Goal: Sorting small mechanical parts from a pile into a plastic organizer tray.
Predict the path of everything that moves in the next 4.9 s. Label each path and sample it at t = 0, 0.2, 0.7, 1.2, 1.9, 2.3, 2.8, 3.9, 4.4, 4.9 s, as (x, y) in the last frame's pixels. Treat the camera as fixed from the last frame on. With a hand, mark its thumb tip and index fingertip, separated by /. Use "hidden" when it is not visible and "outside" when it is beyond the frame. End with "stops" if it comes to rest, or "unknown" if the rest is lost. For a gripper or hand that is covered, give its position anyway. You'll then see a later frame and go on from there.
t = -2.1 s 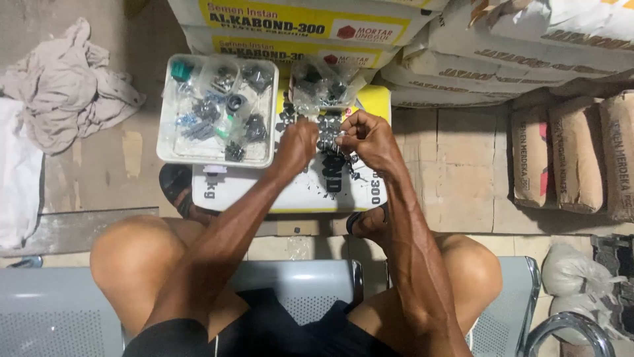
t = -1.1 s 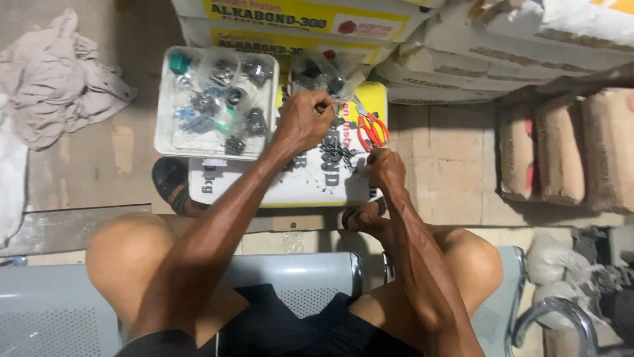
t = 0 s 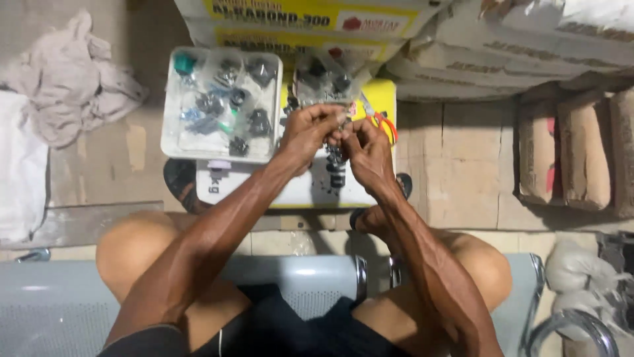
small screw with black washer: (346, 123) (340, 130) (335, 121) (339, 141) (329, 147) hidden hidden hidden hidden hidden
left hand: (344, 116)/(344, 111) (341, 125)/(339, 122) (334, 134)/(336, 131) (330, 156)/(329, 155) (324, 165)/(324, 159) (315, 192)/(314, 187) (309, 186)/(309, 178) (332, 123)/(331, 125) (332, 132)/(335, 134) (333, 117)/(334, 120)
right hand: (344, 134)/(341, 135) (338, 137)/(335, 137) (340, 123)/(342, 124) (347, 143)/(347, 141) (331, 146)/(332, 141) (313, 153)/(308, 149) (353, 175)/(357, 171) (356, 128)/(355, 116) (349, 140)/(347, 135) (342, 127)/(346, 121)

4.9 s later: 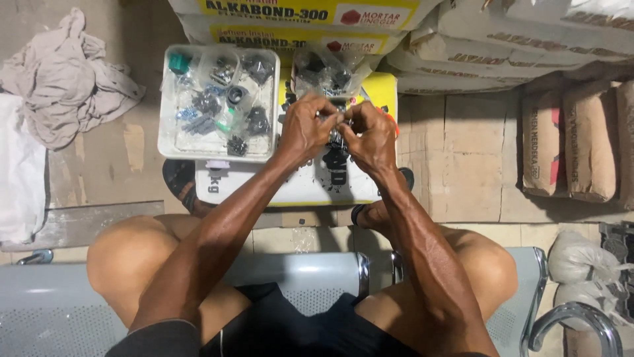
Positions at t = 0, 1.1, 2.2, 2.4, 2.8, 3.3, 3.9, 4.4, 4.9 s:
small screw with black washer: hidden hidden (347, 130) (334, 125) (335, 128) (333, 127) hidden hidden hidden
left hand: (333, 114)/(333, 117) (308, 174)/(309, 172) (335, 135)/(341, 131) (324, 131)/(327, 134) (326, 132)/(330, 133) (328, 123)/(327, 129) (312, 163)/(311, 168) (295, 157)/(305, 168) (313, 173)/(314, 175)
right hand: (342, 124)/(345, 118) (330, 140)/(325, 137) (357, 130)/(349, 123) (343, 129)/(340, 120) (337, 134)/(336, 128) (338, 133)/(336, 129) (317, 151)/(318, 144) (343, 143)/(349, 141) (357, 162)/(360, 160)

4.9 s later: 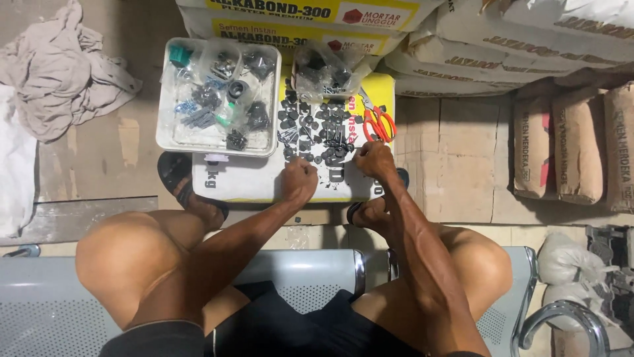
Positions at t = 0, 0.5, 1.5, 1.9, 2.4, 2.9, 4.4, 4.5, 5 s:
small screw with black washer: hidden (340, 128) (333, 140) (333, 132) (334, 150) hidden hidden hidden hidden
left hand: (310, 169)/(311, 172) (331, 134)/(334, 133) (322, 139)/(328, 140) (326, 131)/(332, 130) (323, 137)/(327, 140) (317, 163)/(314, 164) (328, 130)/(330, 132) (328, 126)/(329, 129) (327, 111)/(326, 107)
right hand: (354, 160)/(357, 158) (347, 127)/(344, 121) (342, 139)/(341, 135) (342, 131)/(339, 130) (343, 151)/(344, 149) (306, 144)/(306, 143) (341, 129)/(340, 120) (343, 129)/(342, 124) (340, 121)/(344, 114)

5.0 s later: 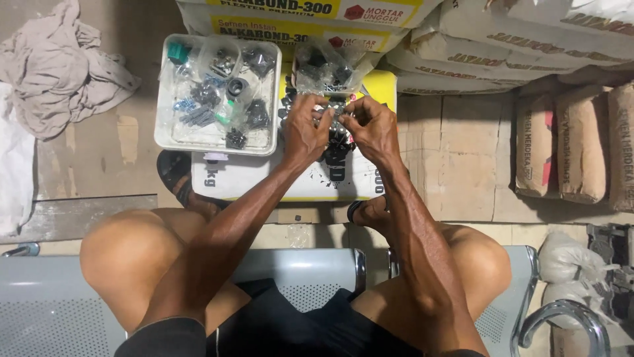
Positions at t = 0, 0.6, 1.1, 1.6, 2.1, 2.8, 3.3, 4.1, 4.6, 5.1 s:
left hand: (329, 108)/(328, 103) (317, 157)/(319, 158) (301, 157)/(305, 158) (323, 147)/(324, 148) (328, 129)/(330, 130) (327, 119)/(327, 119) (331, 113)/(324, 105) (306, 158)/(306, 157) (305, 157)/(302, 164) (315, 152)/(314, 158)
right hand: (343, 118)/(346, 111) (329, 127)/(330, 119) (313, 130)/(308, 127) (347, 132)/(346, 134) (337, 119)/(338, 116) (339, 115)/(342, 109) (342, 123)/(343, 112) (315, 143)/(316, 139) (340, 126)/(336, 123) (341, 139)/(339, 137)

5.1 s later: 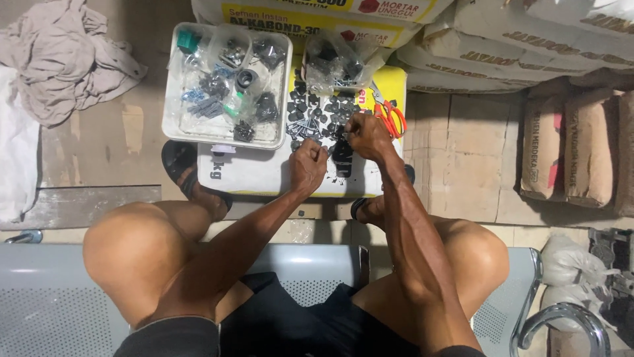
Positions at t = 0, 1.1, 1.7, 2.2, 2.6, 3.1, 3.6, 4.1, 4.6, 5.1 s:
small screw with black washer: hidden hidden hidden hidden hidden hidden (349, 126) (345, 125) (339, 136) (337, 134)
left hand: (321, 149)/(320, 154) (334, 132)/(336, 135) (339, 133)/(338, 133) (331, 143)/(329, 146) (316, 139)/(323, 143) (314, 149)/(315, 153) (339, 131)/(342, 122) (333, 120)/(331, 122) (333, 125)/(330, 127) (334, 129)/(334, 133)
right hand: (348, 136)/(347, 134) (346, 137)/(345, 132) (346, 142)/(351, 136) (369, 158)/(369, 149) (315, 137)/(315, 135) (335, 144)/(331, 141) (356, 128)/(352, 121) (356, 124)/(353, 118) (347, 136)/(345, 132) (341, 131)/(344, 128)

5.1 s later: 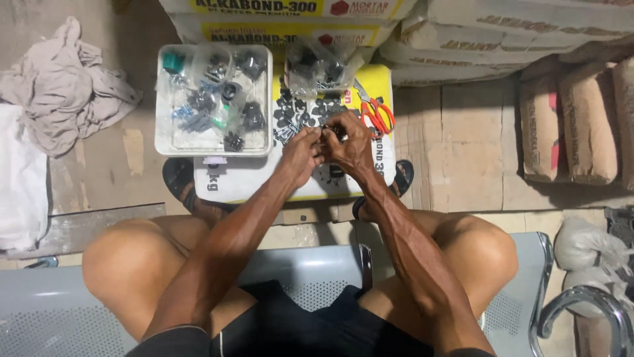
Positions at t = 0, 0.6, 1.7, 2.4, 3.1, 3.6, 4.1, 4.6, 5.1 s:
small screw with black washer: (323, 134) (331, 144) hidden hidden hidden hidden hidden hidden hidden
small screw with black washer: hidden hidden hidden hidden (340, 124) (333, 126) (325, 120) hidden hidden
left hand: (319, 129)/(319, 133) (324, 142)/(327, 143) (307, 168)/(306, 158) (308, 152)/(312, 153) (327, 127)/(333, 129) (326, 131)/(332, 141) (323, 122)/(327, 119) (314, 146)/(316, 148) (297, 153)/(302, 156)
right hand: (327, 131)/(328, 127) (333, 153)/(332, 151) (302, 140)/(302, 136) (336, 142)/(334, 136) (350, 124)/(346, 119) (338, 129)/(336, 125) (331, 123)/(329, 125) (334, 131)/(335, 125) (312, 135)/(311, 128)

